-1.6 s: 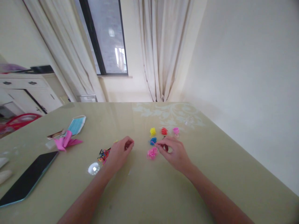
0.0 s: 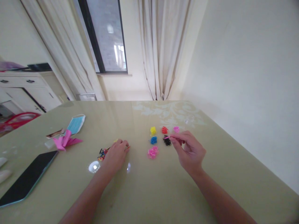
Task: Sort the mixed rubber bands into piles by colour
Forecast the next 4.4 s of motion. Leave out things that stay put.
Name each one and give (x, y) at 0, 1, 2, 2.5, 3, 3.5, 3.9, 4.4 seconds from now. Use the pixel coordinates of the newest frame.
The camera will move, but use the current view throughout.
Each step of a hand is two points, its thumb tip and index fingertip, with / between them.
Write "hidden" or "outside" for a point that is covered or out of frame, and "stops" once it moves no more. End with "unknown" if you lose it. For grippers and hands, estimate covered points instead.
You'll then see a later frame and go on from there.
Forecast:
red rubber band: hidden (145, 146) (167, 136) (174, 135) (166, 128) hidden hidden hidden
yellow rubber band: hidden hidden hidden hidden hidden (143, 145) (147, 150) (157, 140)
left hand: (127, 148)/(127, 149) (144, 148)/(143, 147) (122, 145)/(123, 144) (126, 144)/(130, 144) (133, 143)/(133, 144) (143, 145)/(142, 145) (147, 150)/(147, 151) (124, 145)/(125, 142)
right hand: (172, 139)/(171, 137) (151, 150)/(151, 148) (171, 137)/(170, 137) (178, 134)/(177, 133) (168, 127)/(167, 129) (157, 141)/(155, 137) (148, 152)/(147, 151) (161, 140)/(158, 142)

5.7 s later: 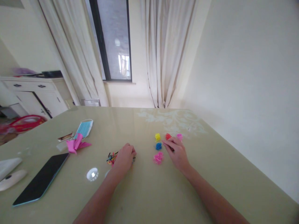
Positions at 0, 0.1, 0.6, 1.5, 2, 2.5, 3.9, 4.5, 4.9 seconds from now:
red rubber band: hidden hidden hidden (152, 156) (175, 143) (175, 133) hidden hidden hidden
black rubber band: hidden hidden hidden hidden hidden hidden (154, 156) (175, 138) (177, 138)
left hand: (133, 152)/(134, 155) (132, 150)/(134, 154) (131, 152)/(132, 155) (152, 157)/(153, 155) (134, 155)/(133, 153) (134, 153)/(135, 154) (155, 158)/(152, 158) (133, 155)/(132, 155) (134, 153)/(134, 157)
right hand: (164, 143)/(160, 141) (164, 146)/(159, 144) (162, 149)/(158, 147) (155, 157)/(153, 157) (178, 142)/(178, 142) (180, 136)/(179, 136) (156, 158)/(154, 157) (178, 140)/(178, 139) (180, 140)/(179, 139)

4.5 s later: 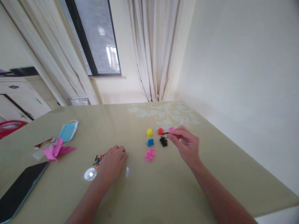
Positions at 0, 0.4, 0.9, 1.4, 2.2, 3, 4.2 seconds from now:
blue rubber band: hidden hidden hidden (141, 152) (145, 154) (161, 139) hidden
left hand: (124, 154)/(124, 154) (125, 152)/(126, 156) (127, 147)/(128, 149) (140, 150)/(139, 150) (144, 154)/(144, 155) (125, 155)/(126, 158) (142, 153)/(142, 154)
right hand: (169, 135)/(169, 134) (170, 135)/(170, 134) (166, 138)/(165, 141) (157, 143)/(156, 141) (149, 155)/(147, 154) (164, 139)/(162, 140) (147, 153)/(145, 150)

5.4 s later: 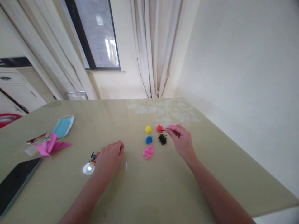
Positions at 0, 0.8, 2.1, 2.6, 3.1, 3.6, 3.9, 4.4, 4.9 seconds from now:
blue rubber band: hidden (141, 147) (162, 137) (152, 138) hidden hidden hidden hidden hidden
red rubber band: hidden hidden hidden hidden hidden (142, 150) (155, 141) (170, 134) (162, 126)
left hand: (122, 147)/(122, 151) (140, 148)/(139, 149) (113, 160)/(118, 153) (120, 148)/(125, 147) (129, 143)/(130, 145) (141, 149)/(140, 149) (132, 147)/(132, 149) (125, 149)/(126, 151) (131, 144)/(134, 146)
right hand: (167, 129)/(165, 130) (154, 142)/(154, 140) (164, 137)/(164, 140) (153, 138)/(153, 138) (151, 141)/(149, 140) (145, 151)/(143, 151) (159, 140)/(158, 141) (173, 135)/(173, 138) (164, 125)/(163, 128)

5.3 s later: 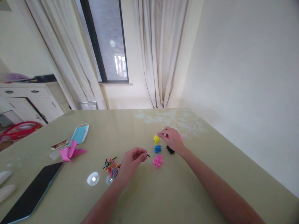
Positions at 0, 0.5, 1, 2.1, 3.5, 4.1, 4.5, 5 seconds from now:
black rubber band: (149, 156) (146, 152) (161, 139) (170, 148) hidden hidden hidden hidden
pink rubber band: hidden hidden hidden hidden (161, 143) (157, 159) hidden hidden
left hand: (147, 153)/(147, 154) (146, 151)/(145, 152) (133, 152)/(132, 154) (130, 157)/(131, 161) (133, 160)/(135, 157) (133, 158)/(135, 159) (144, 155)/(143, 155) (145, 154)/(144, 155)
right hand: (158, 135)/(158, 137) (147, 156)/(147, 152) (164, 136)/(161, 139) (172, 149)/(172, 148) (164, 143)/(166, 149) (158, 157)/(160, 160) (153, 161)/(156, 157) (153, 153)/(154, 155)

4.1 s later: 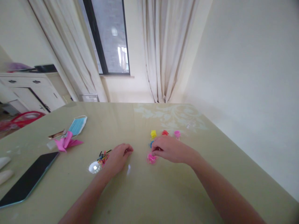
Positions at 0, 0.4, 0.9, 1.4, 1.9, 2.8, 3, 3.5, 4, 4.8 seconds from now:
yellow rubber band: hidden (140, 151) (143, 148) (155, 143) (155, 135) hidden hidden hidden hidden hidden
blue rubber band: hidden hidden hidden hidden hidden (134, 151) (145, 143) (153, 143) hidden hidden
left hand: (129, 151)/(132, 152) (139, 150)/(138, 150) (140, 149)/(140, 150) (124, 154)/(126, 153) (127, 148)/(130, 147) (132, 148)/(132, 147) (144, 143)/(143, 143) (152, 139)/(153, 140) (124, 158)/(125, 159) (132, 140)/(133, 137)
right hand: (154, 152)/(155, 156) (148, 156)/(152, 152) (148, 149)/(149, 150) (157, 145)/(160, 147) (156, 135)/(157, 137) (164, 140)/(167, 146) stops

